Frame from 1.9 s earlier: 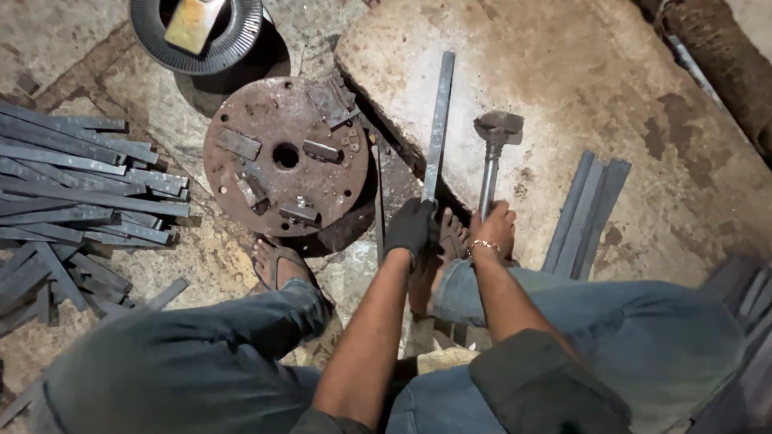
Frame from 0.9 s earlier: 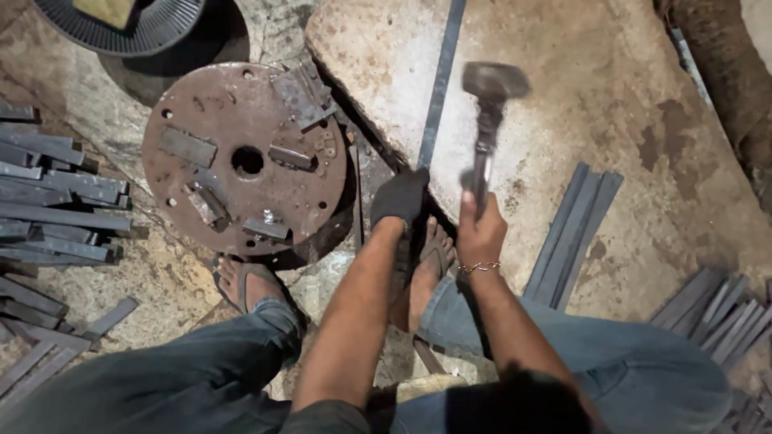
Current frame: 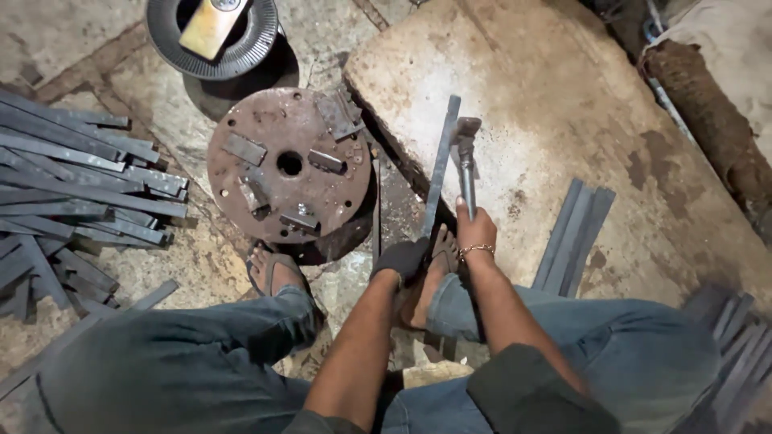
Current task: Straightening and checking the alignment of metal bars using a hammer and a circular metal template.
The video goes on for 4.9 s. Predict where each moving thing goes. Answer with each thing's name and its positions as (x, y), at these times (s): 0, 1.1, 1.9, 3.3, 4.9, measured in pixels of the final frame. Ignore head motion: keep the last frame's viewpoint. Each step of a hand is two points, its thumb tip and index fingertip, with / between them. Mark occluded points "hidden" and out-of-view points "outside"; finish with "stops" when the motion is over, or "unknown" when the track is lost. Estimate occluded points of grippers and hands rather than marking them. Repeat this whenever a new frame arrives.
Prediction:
metal-handled hammer: (467, 166) (471, 182) stops
flat grey metal bar: (443, 169) (440, 154) (430, 208) hidden hidden
left hand: (425, 240)/(423, 262) (442, 214)/(445, 210) (392, 245)/(405, 271) (381, 262)/(370, 270) (613, 383)/(627, 345)
right hand: (458, 202)/(466, 217) (436, 198)/(447, 185) (455, 241)/(449, 238) (392, 255)/(419, 236) (455, 190)/(479, 164)

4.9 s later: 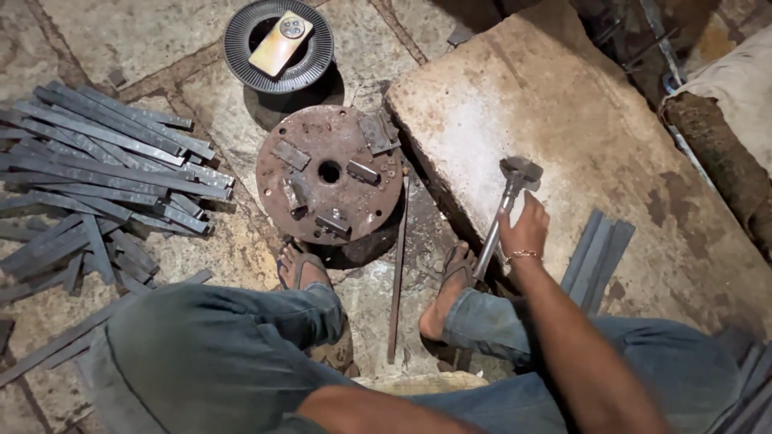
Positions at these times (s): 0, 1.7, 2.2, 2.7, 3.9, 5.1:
flat grey metal bar: hidden hidden (612, 273) (602, 278) (589, 249) (534, 195)
long rusty square rod: (398, 268) (409, 260) (409, 267) (404, 264) (412, 266) (499, 230)
left hand: (658, 424)/(676, 385) (420, 261)/(407, 265) (416, 272)/(397, 268) (408, 276)/(403, 276) (423, 280)/(408, 278) (517, 224)/(509, 223)
right hand: (500, 213)/(526, 191) outside/(322, 368) (598, 274)/(623, 280) (611, 299)/(623, 301) (578, 260)/(592, 265) (542, 183)/(526, 184)

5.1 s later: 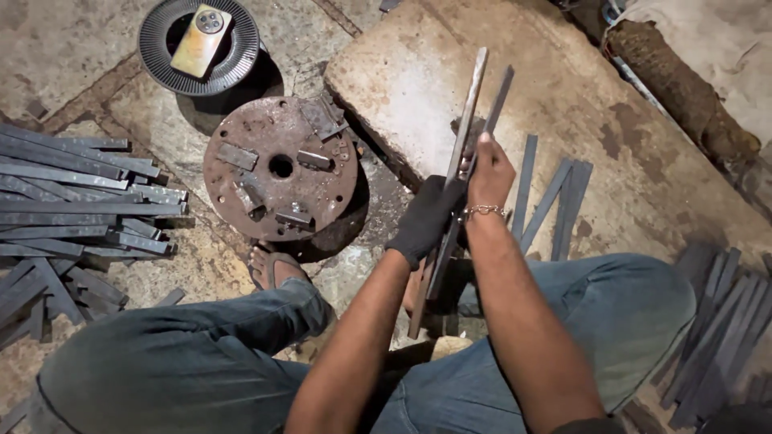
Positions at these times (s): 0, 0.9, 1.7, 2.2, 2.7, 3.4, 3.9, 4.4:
flat grey metal bar: (479, 151) (445, 113) (414, 94) (421, 103) (415, 116) (421, 122) (430, 123) (428, 134)
long rusty square rod: (449, 193) (425, 146) (400, 128) (395, 122) (394, 154) (404, 164) (408, 166) (409, 175)
left hand: (460, 185)/(456, 185) (451, 156)/(442, 159) (414, 123)/(426, 111) (406, 119)/(420, 114) (394, 127)/(420, 116) (403, 127)/(426, 118) (406, 126)/(429, 129) (405, 134)/(433, 131)
right hand: (484, 137)/(470, 141) (445, 182)/(464, 163) (423, 207)/(430, 191) (432, 199)/(435, 190) (417, 205)/(428, 211) (432, 201)/(418, 218) stops

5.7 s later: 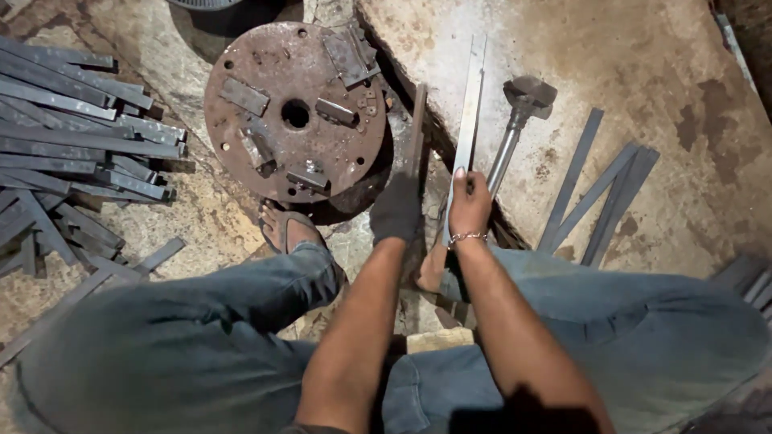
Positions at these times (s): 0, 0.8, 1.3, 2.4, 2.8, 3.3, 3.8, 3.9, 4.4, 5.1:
metal-handled hammer: (513, 133) (510, 106) (535, 76) (566, 82) (547, 60) (567, 62) (539, 63) (585, 66) (554, 63) (508, 104)
flat grey metal bar: (468, 127) (472, 73) (486, 61) (479, 74) (467, 96) (468, 85) (479, 48) (485, 59) (474, 83) (474, 114)
left hand: (415, 180)/(408, 176) (447, 150)/(448, 165) (458, 126)/(451, 135) (446, 165)/(443, 160) (435, 182)/(436, 174) (436, 165)/(435, 165) (450, 136)/(448, 143) (450, 135)/(447, 142) (445, 170)/(443, 169) (433, 196)/(435, 191)
right hand: (459, 171)/(462, 179) (485, 146)/(511, 133) (513, 146)/(514, 158) (524, 138)/(538, 146) (513, 128)/(534, 136) (527, 131)/(535, 145) (508, 141)/(519, 153) (524, 136)/(535, 141) (511, 134)/(516, 149) (497, 154)/(515, 157)

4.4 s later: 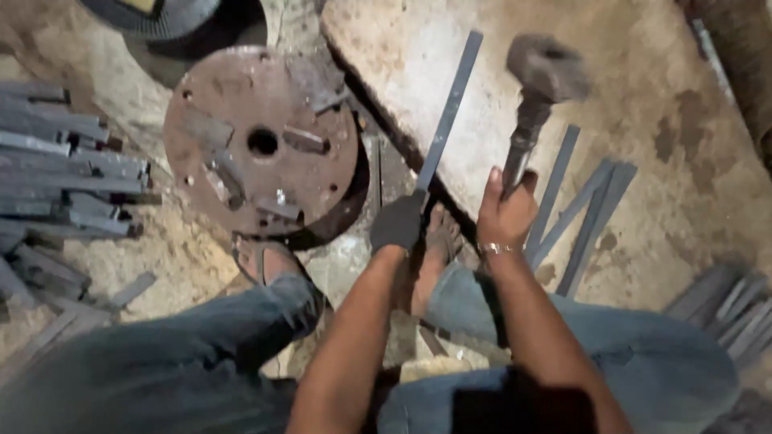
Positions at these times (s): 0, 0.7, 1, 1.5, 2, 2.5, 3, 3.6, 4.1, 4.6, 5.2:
metal-handled hammer: (528, 124) (485, 160) (494, 157) (512, 196) (516, 194) (533, 136) (500, 153) (582, 127) (545, 132) (513, 127) (483, 148)
flat grey metal bar: (449, 113) (450, 146) (451, 145) (472, 127) (474, 118) (453, 133) (454, 134) (466, 131) (455, 127) (447, 125) (450, 90)
left hand: (423, 205)/(421, 201) (412, 232)/(414, 224) (414, 232)/(413, 226) (459, 159)/(481, 186) (456, 167)/(474, 188) (422, 233)/(420, 224) (413, 203)/(428, 225) (423, 224)/(423, 215) (421, 223)/(420, 211) (420, 220)/(417, 212) (428, 191)/(424, 186)
right hand: (488, 175)/(494, 186) (475, 189)/(494, 190) (478, 187)/(497, 189) (487, 191)/(482, 211) (486, 198)/(490, 209) (492, 165)/(510, 169) (475, 187)/(489, 191) (513, 167)/(518, 185) (497, 168)/(509, 175) (477, 165)/(492, 176) (471, 185)/(487, 188)

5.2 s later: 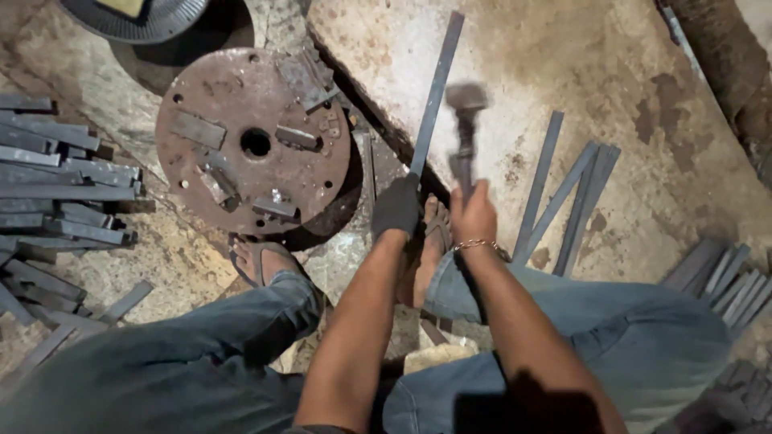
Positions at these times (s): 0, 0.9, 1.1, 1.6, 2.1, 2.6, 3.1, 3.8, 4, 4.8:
metal-handled hammer: (466, 145) (499, 156) (503, 149) (503, 149) (503, 149) (498, 162) (509, 113) (504, 126) (477, 109) hidden
flat grey metal bar: (435, 96) (435, 113) (444, 130) (504, 141) (443, 126) (450, 118) (438, 113) (436, 109) (434, 120) hidden
left hand: (419, 193)/(415, 189) (421, 196)/(423, 209) (444, 194)/(442, 212) (428, 182)/(424, 184) (428, 165)/(454, 190) (445, 146)/(467, 159) (421, 193)/(418, 189) (416, 189)/(413, 186) (408, 196)/(407, 192) (156, 298)/(157, 291)
right hand: (460, 186)/(475, 188) (485, 185)/(505, 188) (469, 180)/(492, 151) (512, 135)/(515, 140) (489, 159)/(492, 152) (483, 196)/(506, 186) (484, 165)/(493, 173) (477, 163)/(479, 183) (461, 159)/(476, 168) unknown

